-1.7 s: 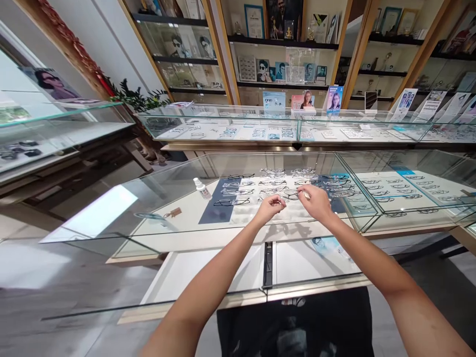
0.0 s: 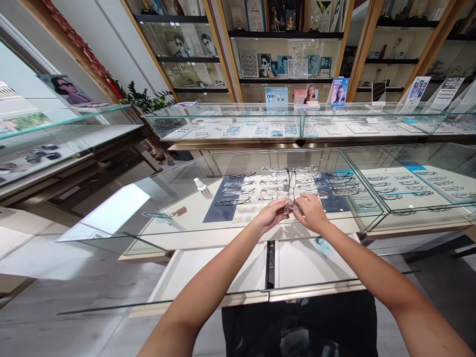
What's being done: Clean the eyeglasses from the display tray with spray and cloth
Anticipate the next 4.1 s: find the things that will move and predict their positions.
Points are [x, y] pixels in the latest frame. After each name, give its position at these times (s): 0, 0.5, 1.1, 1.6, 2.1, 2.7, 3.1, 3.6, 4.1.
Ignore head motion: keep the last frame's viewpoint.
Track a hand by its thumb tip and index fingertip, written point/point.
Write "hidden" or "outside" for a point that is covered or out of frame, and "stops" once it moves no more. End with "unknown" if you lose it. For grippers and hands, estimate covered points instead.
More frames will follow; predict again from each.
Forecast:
thin dark-framed eyeglasses: [291, 191] [297, 195] [302, 199] [300, 199] [302, 192] [303, 160] [323, 161] [315, 150] [302, 165]
small white spray bottle: [202, 187] [202, 187] [202, 187] [202, 187] [202, 187] [202, 187] [202, 186] [244, 150] [259, 164]
left hand: [290, 200]/[288, 206] [295, 205]/[294, 210] [284, 198]/[282, 200] [275, 190]/[280, 187] [299, 210]/[299, 203] [236, 177]/[218, 166] [211, 187]/[207, 186] [259, 153]/[257, 158] [258, 147]/[275, 176]
right hand: [293, 209]/[292, 207] [299, 195]/[298, 200] [301, 198]/[306, 201] [302, 200]/[305, 202] [305, 191]/[306, 194] [307, 158]/[305, 162] [325, 160]/[321, 163] [313, 148]/[315, 157] [300, 166]/[302, 173]

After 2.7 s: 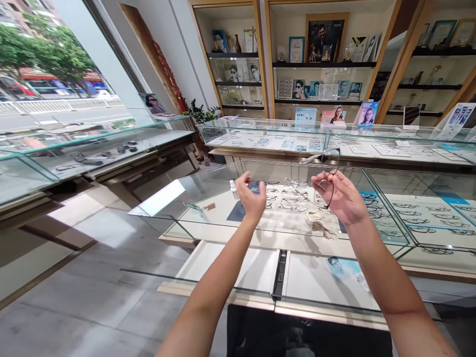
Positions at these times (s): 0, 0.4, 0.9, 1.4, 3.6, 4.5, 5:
thin dark-framed eyeglasses: [327, 178] [346, 181] [338, 172] [325, 183] [334, 182] [367, 171] [355, 177]
small white spray bottle: [234, 189] [232, 189] [278, 164] [294, 178] [222, 194] [229, 194] [229, 194]
beige cleaning cloth: [321, 221] [321, 221] [321, 221] [321, 221] [321, 221] [325, 223] [359, 195]
left hand: [262, 184]/[248, 173] [238, 190]/[235, 189] [287, 167]/[284, 170] [289, 162]/[298, 189] [230, 194]/[221, 187] [308, 220]/[298, 224] [307, 191]/[296, 196]
right hand: [330, 177]/[327, 179] [348, 180]/[343, 182] [337, 168]/[338, 176] [323, 183]/[323, 189] [339, 167]/[338, 174] [374, 154]/[368, 162] [361, 161]/[356, 170]

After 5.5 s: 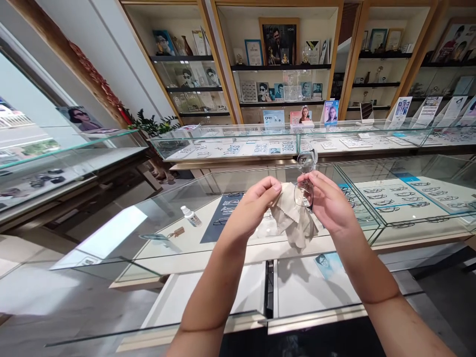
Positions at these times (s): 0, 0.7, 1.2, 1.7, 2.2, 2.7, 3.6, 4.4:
thin dark-framed eyeglasses: [306, 178] [306, 178] [305, 178] [298, 182] [299, 185] [299, 192] [295, 198] [292, 204]
beige cleaning cloth: hidden [294, 211] [296, 220] [291, 226] [292, 228] hidden [260, 225] [269, 210]
left hand: [287, 183]/[275, 196] [297, 189]/[295, 194] [310, 201]/[304, 207] [299, 195]/[299, 191] [299, 197]/[301, 210] [280, 184]/[280, 203] [287, 191]/[283, 204] [296, 204]/[284, 194]
right hand: [306, 174]/[306, 179] [303, 175]/[306, 183] [301, 179]/[304, 186] [293, 184]/[297, 192] [297, 182]/[302, 189] [298, 183]/[303, 192] [293, 195]/[298, 203] [288, 206]/[290, 210]

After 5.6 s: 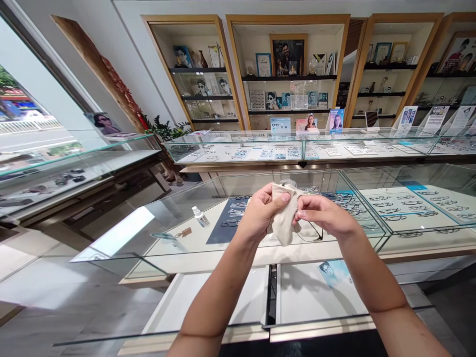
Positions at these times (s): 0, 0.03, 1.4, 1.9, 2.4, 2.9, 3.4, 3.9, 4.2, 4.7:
thin dark-framed eyeglasses: [301, 211] [301, 211] [301, 211] [303, 208] [298, 214] [307, 199] [306, 204] [314, 207] [315, 210] [312, 215]
beige cleaning cloth: [283, 212] [284, 212] [287, 204] [288, 203] [284, 212] [267, 204] [262, 219] [265, 221] stops
left hand: [293, 193]/[287, 196] [295, 196]/[287, 196] [295, 198]/[290, 192] [293, 198]/[291, 191] [282, 187]/[283, 202] [267, 183]/[264, 184] [279, 195]/[278, 202] [274, 196]/[278, 192] [302, 226]/[286, 189] [301, 222]/[294, 189]
right hand: [296, 214]/[300, 217] [296, 214]/[300, 217] [294, 215]/[298, 217] [299, 206]/[302, 212] [292, 220]/[294, 221] [312, 196]/[312, 203] [309, 198]/[315, 208] [318, 206]/[324, 217] [320, 212]/[325, 223] [315, 216]/[322, 228]

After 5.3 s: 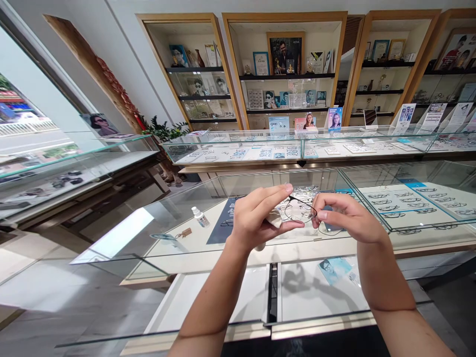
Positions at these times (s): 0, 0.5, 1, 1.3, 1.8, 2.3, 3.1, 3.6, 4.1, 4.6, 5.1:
thin dark-framed eyeglasses: [311, 213] [297, 190] [294, 184] stops
left hand: [303, 222]/[295, 191] [289, 200]/[266, 172] [283, 191]/[261, 172] [282, 191]/[265, 172] [282, 190]/[264, 170] [283, 190]/[263, 168] [283, 190]/[262, 166] [279, 188]/[259, 171] stops
right hand: [315, 212]/[321, 226] [320, 205]/[319, 182] [313, 195]/[319, 180] [318, 189]/[322, 171] [317, 187]/[321, 171] [316, 187]/[319, 169] [315, 188]/[319, 171] stops

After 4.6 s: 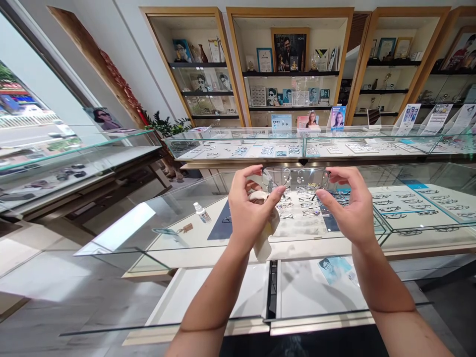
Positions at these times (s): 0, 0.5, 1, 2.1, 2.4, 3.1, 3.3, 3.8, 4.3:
beige cleaning cloth: [266, 227] [266, 226] [266, 225] [264, 226] [264, 224] [257, 203] [259, 203] [262, 222] [257, 211]

